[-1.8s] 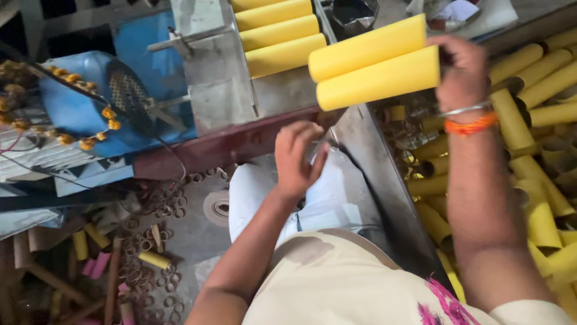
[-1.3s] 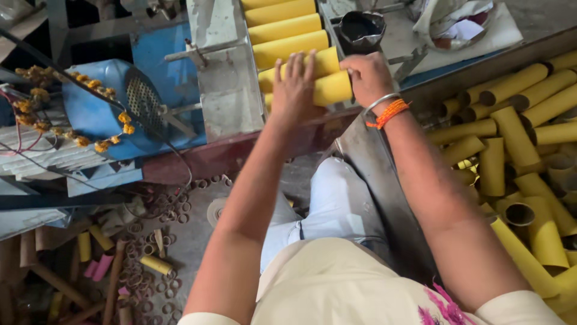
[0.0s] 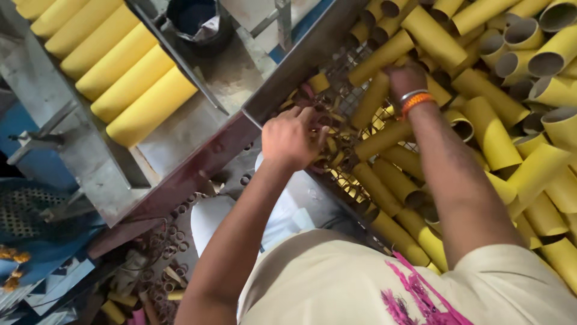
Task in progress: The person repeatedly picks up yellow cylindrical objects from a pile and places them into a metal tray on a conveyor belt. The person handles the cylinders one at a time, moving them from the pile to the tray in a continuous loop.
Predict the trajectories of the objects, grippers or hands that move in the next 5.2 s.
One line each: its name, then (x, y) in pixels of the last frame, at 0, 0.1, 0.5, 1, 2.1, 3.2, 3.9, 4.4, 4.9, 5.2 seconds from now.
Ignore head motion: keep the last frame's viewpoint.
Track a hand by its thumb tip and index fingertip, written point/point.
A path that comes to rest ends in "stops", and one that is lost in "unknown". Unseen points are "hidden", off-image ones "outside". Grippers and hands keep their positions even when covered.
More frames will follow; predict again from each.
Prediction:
pair of yellow cardboard tubes: (376, 79) (371, 85) (357, 99) (234, 87) (129, 104) stops
pair of yellow cardboard tubes: hidden hidden hidden hidden hidden (364, 81) (315, 46) (225, 77) (182, 119) (138, 101)
left hand: (326, 128)/(313, 118) (325, 128)/(312, 117) (321, 151)/(315, 141) (247, 178)/(231, 172) (262, 121)/(228, 83) (316, 119)/(302, 111) (309, 166)/(314, 140) (255, 139)/(198, 101) (216, 142)/(170, 100) (249, 116)/(222, 77)
right hand: (379, 86)/(382, 69) (372, 86)/(374, 83) (401, 67)/(401, 55) (286, 45)/(288, 20) (386, 94)/(386, 83) (390, 63)/(392, 54) (360, 12)/outside (272, 28)/(264, 7) (278, 67)/(276, 59) (405, 92)/(408, 84)

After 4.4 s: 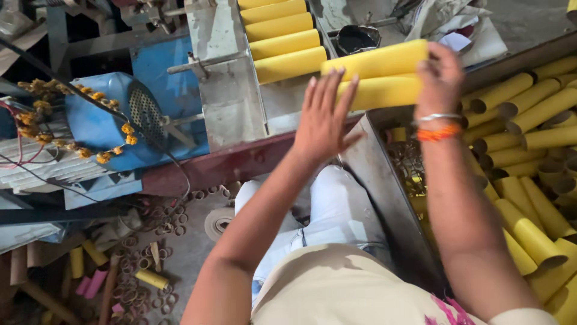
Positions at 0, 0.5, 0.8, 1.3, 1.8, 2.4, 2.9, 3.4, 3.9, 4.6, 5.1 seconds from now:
pair of yellow cardboard tubes: (375, 76) (299, 91) (284, 58) stops
yellow cardboard tube: hidden hidden hidden hidden hidden (442, 114) (295, 101) (288, 48) stops
yellow cardboard tube: hidden hidden hidden hidden hidden (468, 172) (413, 147) (323, 114) (283, 67) stops
pair of yellow cardboard tubes: hidden hidden hidden hidden hidden hidden hidden hidden hidden (419, 188) (403, 185)
left hand: (364, 135)/(352, 80) (308, 125)/(299, 72) (367, 116)/(375, 74) (409, 171)/(411, 151) (411, 168)/(406, 155) (410, 147)/(416, 90) (293, 103)/(303, 77) (340, 130)/(349, 88) (310, 177)/(323, 143) (248, 290)/(255, 264) (291, 227)/(292, 212)
right hand: (419, 63)/(427, 45) (405, 93)/(407, 87) (479, 171)/(484, 166) (441, 208)/(441, 202) (458, 189)/(461, 185) (471, 148)/(491, 111) (465, 118)/(472, 108) (421, 123)/(428, 101) (444, 138)/(450, 131) (413, 172)/(425, 145) (402, 154)/(407, 148)

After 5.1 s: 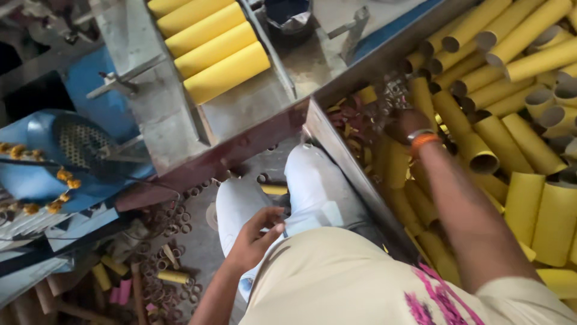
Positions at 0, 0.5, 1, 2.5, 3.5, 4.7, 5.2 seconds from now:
pair of yellow cardboard tubes: (392, 158) (369, 73) (252, 85) (202, 6) stops
pair of yellow cardboard tubes: hidden hidden hidden hidden (311, 78) (223, 62) (223, 62)
left hand: (281, 229)/(281, 213) (307, 179)/(284, 134) (266, 116)/(239, 63) (375, 135)/(373, 121) (301, 113)/(254, 58) (374, 144)/(371, 120) (372, 141)/(370, 124)
right hand: (385, 127)/(390, 118) (421, 53)/(429, 30) (301, 64)/(305, 48) (432, 176)/(425, 169) (346, 53)/(346, 28) (418, 163)/(420, 160) (415, 166)/(412, 160)

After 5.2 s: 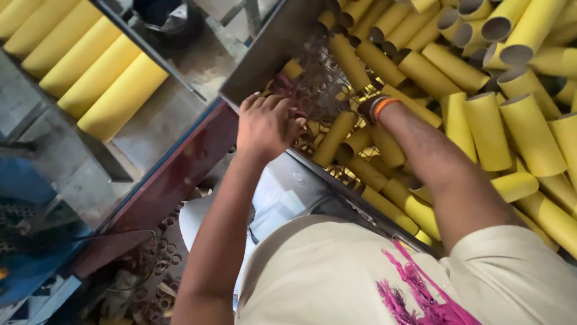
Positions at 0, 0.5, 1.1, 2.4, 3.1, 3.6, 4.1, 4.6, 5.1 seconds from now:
pair of yellow cardboard tubes: (385, 144) (368, 112) (205, 83) (114, 94) stops
pair of yellow cardboard tubes: hidden hidden hidden hidden (336, 146) (329, 43) (165, 101) (152, 116) (117, 102)
left hand: (301, 121)/(293, 104) (299, 135)/(284, 103) (195, 153)/(127, 136) (310, 121)/(297, 97) (306, 118)/(293, 99) (295, 124)/(276, 85) (193, 133)/(121, 103) (194, 133)/(135, 88) (307, 119)/(293, 88)
right hand: (369, 117)/(365, 111) (386, 90)/(378, 62) (231, 42)/(228, 18) (338, 111)/(341, 98) (305, 109)/(310, 98) (369, 27)/(367, 16) (173, 67)/(162, 53) (295, 48)/(294, 23) (332, 105)/(333, 87)

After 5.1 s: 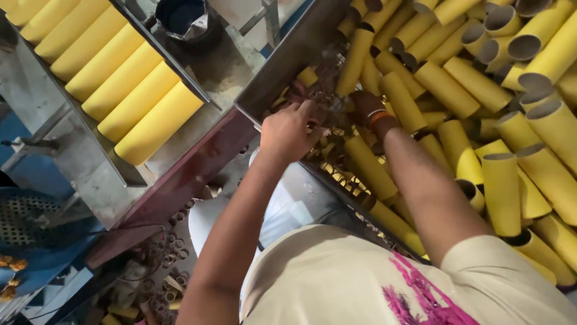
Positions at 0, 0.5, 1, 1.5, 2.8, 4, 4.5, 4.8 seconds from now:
pair of yellow cardboard tubes: (373, 164) (382, 156) (371, 175) (228, 121) (133, 113) (133, 113) (131, 110) (91, 88)
pair of yellow cardboard tubes: hidden hidden hidden hidden (384, 131) (352, 70) (214, 99) (181, 119)
left hand: (327, 131)/(315, 99) (324, 125)/(315, 105) (341, 156)/(342, 128) outside (288, 174)/(290, 173) (225, 182)/(221, 179) (114, 134)/(108, 120) (149, 132)/(118, 113)
right hand: (348, 115)/(351, 97) (357, 125)/(351, 118) (374, 137)/(360, 130) (336, 24)/(338, 3) (386, 107)/(389, 96) (395, 44)/(393, 32) (252, 48)/(240, 25) (209, 70)/(196, 55)

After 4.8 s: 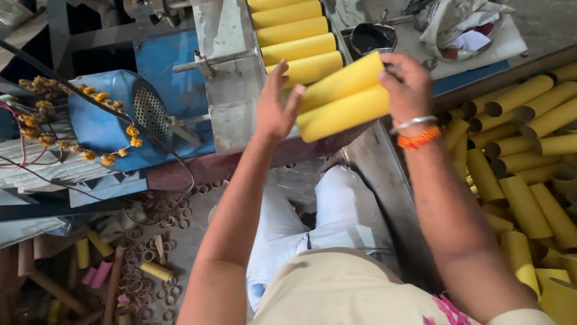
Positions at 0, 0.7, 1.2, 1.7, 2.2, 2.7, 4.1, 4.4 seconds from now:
pair of yellow cardboard tubes: (343, 97) (320, 77) (299, 67) stops
pair of yellow cardboard tubes: hidden (446, 178) (427, 182) (434, 201) (477, 124) (365, 102) (299, 73) (299, 73)
pair of yellow cardboard tubes: hidden (454, 135) (454, 135) (454, 135) hidden hidden (429, 149) (420, 158)
left hand: (305, 90)/(286, 62) (320, 101)/(310, 54) (413, 160)/(408, 140) (422, 158)/(417, 145) (383, 191)/(395, 177) (325, 127)/(302, 87) (414, 157)/(402, 143) (417, 148)/(405, 140)
right hand: (378, 75)/(379, 59) (469, 157)/(473, 152) (426, 163)/(439, 149) (447, 184)/(438, 169) (530, 129)/(534, 123) (412, 87)/(418, 69) (445, 130)/(455, 112) (439, 139)/(443, 125)

